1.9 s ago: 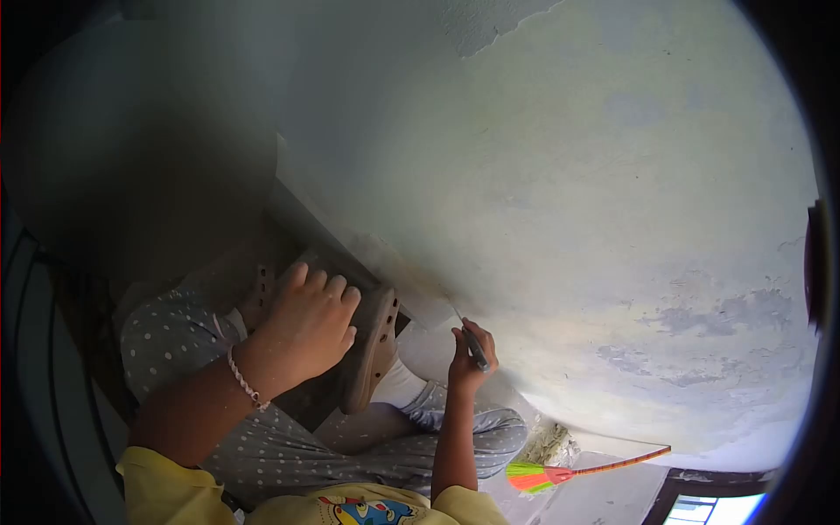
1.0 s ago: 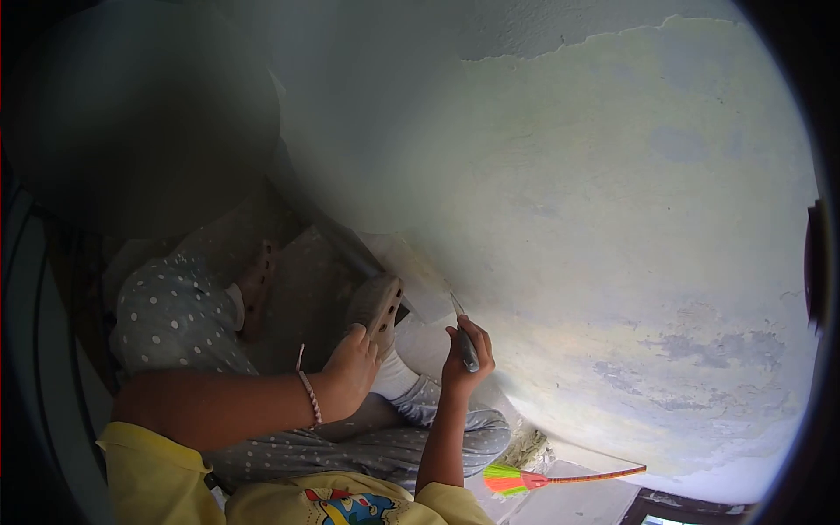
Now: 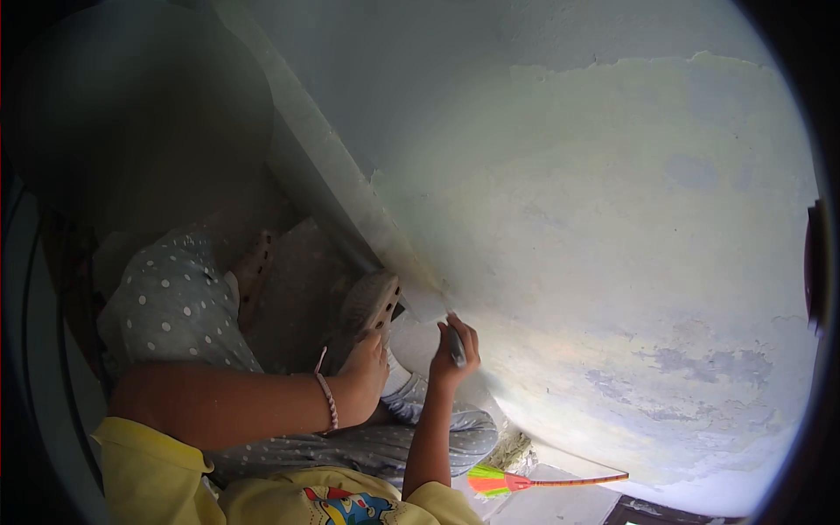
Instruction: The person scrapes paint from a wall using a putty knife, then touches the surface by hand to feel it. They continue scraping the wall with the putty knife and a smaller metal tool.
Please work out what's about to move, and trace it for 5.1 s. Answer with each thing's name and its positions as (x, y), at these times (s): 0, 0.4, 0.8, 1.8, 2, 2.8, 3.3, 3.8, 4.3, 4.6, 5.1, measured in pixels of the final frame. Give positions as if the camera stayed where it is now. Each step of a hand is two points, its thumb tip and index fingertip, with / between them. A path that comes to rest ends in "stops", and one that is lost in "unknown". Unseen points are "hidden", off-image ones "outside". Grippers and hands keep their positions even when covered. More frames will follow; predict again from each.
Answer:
putty knife with dark handle: (453, 331) (453, 327) (460, 331) (455, 337) (426, 332) (424, 341) (421, 346) (438, 364) (429, 362) (422, 366) (442, 338)
left hand: (362, 382)/(367, 361) (365, 377)/(370, 356) (361, 378)/(368, 356) (368, 370)/(374, 352) (372, 366)/(378, 347) (404, 396)/(401, 354) (427, 379)/(404, 361) (390, 406)/(417, 368) (378, 407)/(403, 377) (372, 409)/(396, 382) (387, 407)/(420, 375)
right hand: (448, 328)/(456, 323) (446, 322)/(454, 316) (451, 324)/(458, 321) (441, 330)/(449, 325) (419, 332)/(419, 321) (411, 341)/(426, 322) (449, 371)/(416, 335) (462, 377)/(451, 339) (437, 369)/(435, 343) (428, 365)/(438, 353) (451, 339)/(447, 320)

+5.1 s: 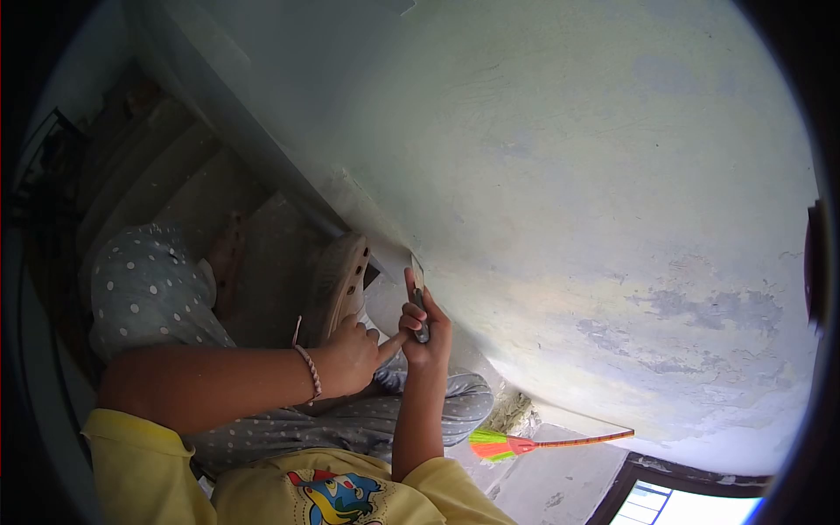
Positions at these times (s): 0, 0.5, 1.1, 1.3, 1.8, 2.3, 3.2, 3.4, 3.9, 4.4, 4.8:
putty knife with dark handle: (419, 297) (416, 289) (420, 290) (424, 291) (418, 293) (423, 298) (412, 287) (418, 291) (415, 289) (406, 292) (374, 272)
left hand: (368, 376)/(398, 338) (367, 349)/(395, 316) (372, 347)/(403, 317) (367, 368)/(394, 325) (363, 361)/(393, 317) (362, 372)/(396, 323) unknown
right hand: (428, 297)/(423, 278) (425, 281)/(423, 271) (431, 278)/(428, 273) (430, 277)/(427, 270) (425, 278)/(423, 272) (430, 284)/(428, 278) (418, 271)/(416, 271) (425, 272)/(423, 270) (423, 269)/(420, 267) (410, 276)/(411, 271) (358, 292)/(388, 247)

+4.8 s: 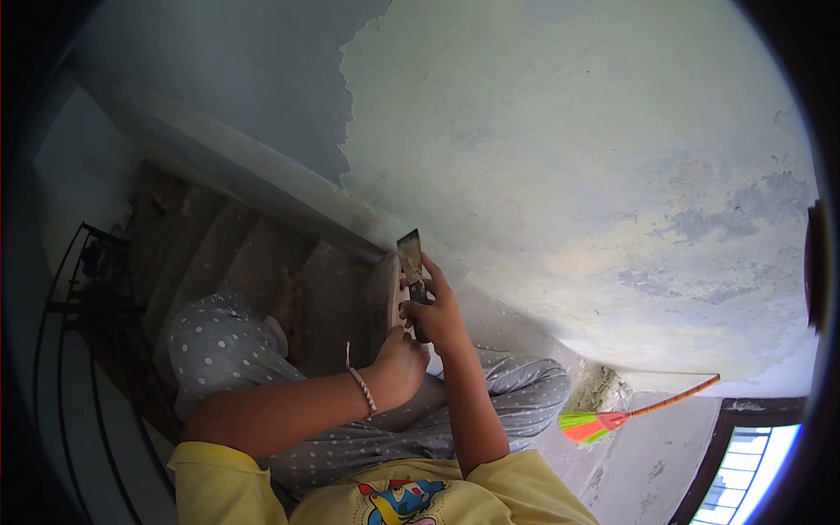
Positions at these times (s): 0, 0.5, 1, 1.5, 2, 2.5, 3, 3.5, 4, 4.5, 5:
putty knife with dark handle: (416, 285) (361, 237) (380, 239) (417, 259) (454, 286) (481, 305) (463, 307) (477, 332) (442, 313) (438, 298) (434, 296)
left hand: (408, 374)/(413, 347) (397, 367)/(395, 357) (400, 366)/(403, 350) (404, 365)/(415, 341) (407, 366)/(416, 343) (408, 365)/(416, 345) (407, 368)/(414, 348) (407, 359)/(417, 327) (409, 360)/(415, 331) (407, 351)/(414, 319) (412, 346)/(419, 309)
right hand: (406, 305)/(423, 260) (359, 246)/(359, 215) (378, 244)/(386, 229) (417, 267)/(423, 256) (455, 292)/(462, 283) (484, 312)/(489, 304) (468, 313)/(472, 306) (476, 334)/(475, 339) (446, 315)/(435, 321) (443, 298)/(433, 304) (438, 295)/(427, 298)

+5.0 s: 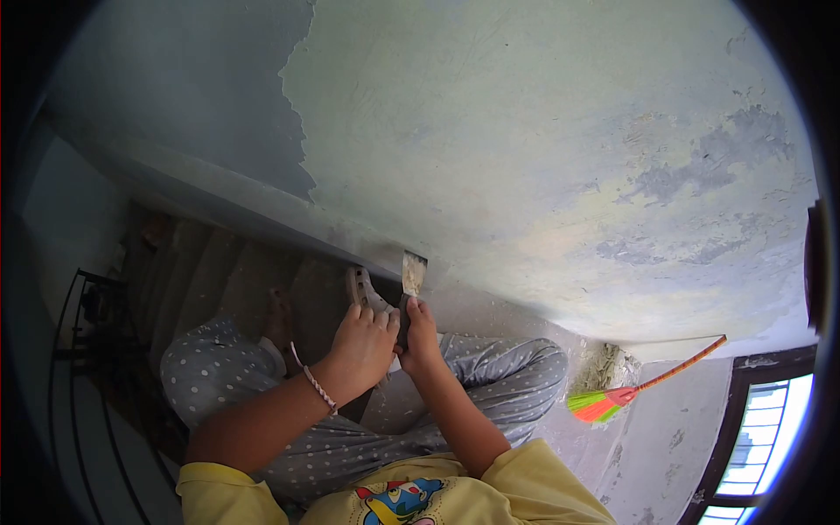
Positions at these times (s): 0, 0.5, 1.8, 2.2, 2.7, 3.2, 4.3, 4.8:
putty knife with dark handle: (408, 298) (399, 315) (371, 301) (369, 269) (370, 264) (354, 284) (324, 274) (323, 271)
left hand: (391, 350)/(393, 312) (385, 352)/(390, 314) (378, 336)/(366, 315) (369, 327)/(354, 305) (365, 327)/(352, 302) (361, 329)/(348, 304) (365, 333)/(358, 307) (365, 325)/(355, 298)
right hand: (412, 296)/(402, 300) (397, 309)/(389, 312) (360, 299)/(357, 302) (363, 273)/(355, 284) (367, 265)/(357, 276) (317, 303)/(328, 291) (315, 272)/(310, 275) (324, 285)/(320, 271)

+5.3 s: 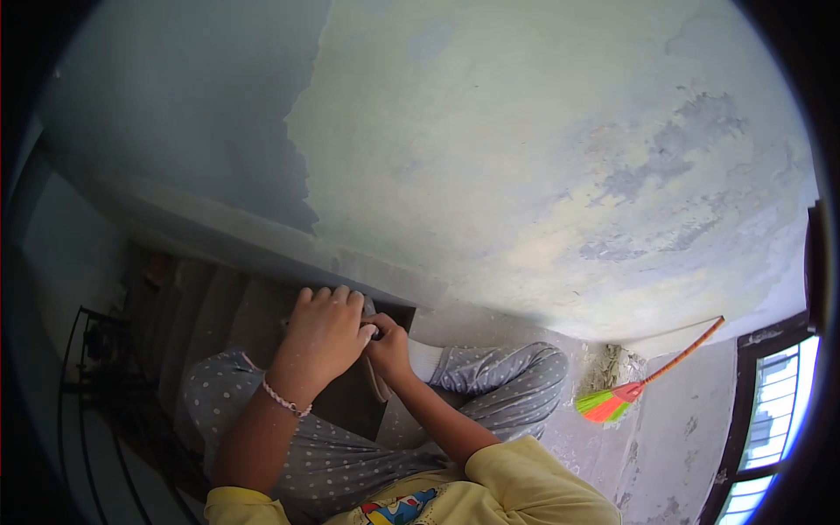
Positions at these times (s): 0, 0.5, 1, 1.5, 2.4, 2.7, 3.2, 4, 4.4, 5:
putty knife with dark handle: (366, 328) (523, 340) (631, 377) (639, 394) (610, 359) (611, 357) (609, 342) (619, 257) (610, 243) (617, 246)
left hand: (368, 329)/(351, 310) (419, 270)/(422, 213) (482, 198)/(489, 119) (569, 261)/(584, 206) (525, 252)/(538, 205) (518, 259)/(530, 210) (535, 255)/(554, 210) (494, 305)/(507, 285) (504, 295)/(513, 274) (502, 306)/(479, 299)
right hand: (354, 329)/(359, 328) (560, 309)/(554, 325) (657, 364)/(653, 370) (643, 373)/(643, 389) (615, 342)/(612, 359) (625, 357)/(613, 352) (640, 341)/(628, 332) (672, 296)/(675, 284) (658, 312)/(666, 276) (676, 311)/(678, 272)

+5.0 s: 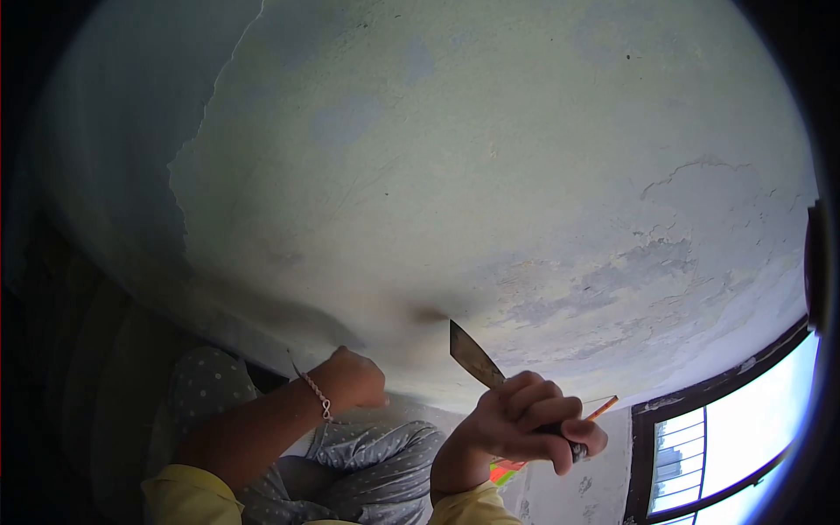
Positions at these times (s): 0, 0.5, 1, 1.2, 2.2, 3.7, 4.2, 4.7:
putty knife with dark handle: (512, 395) (519, 398) (524, 404) (523, 403) (483, 399) (589, 473) (656, 488) (708, 389)
left hand: (384, 401)/(361, 389) (363, 314)/(308, 328) (370, 297)/(305, 306) (369, 292)/(307, 307) (367, 289)/(305, 306) (614, 302)/(675, 285) (712, 265)/(753, 270) (723, 257)/(764, 257)
right hand: (563, 465)/(573, 423) (575, 460)/(577, 420) (566, 465)/(575, 436) (570, 467)/(581, 432) (501, 461)/(530, 422) (585, 465)/(584, 478) (674, 466)/(659, 481) (693, 413)/(691, 430)

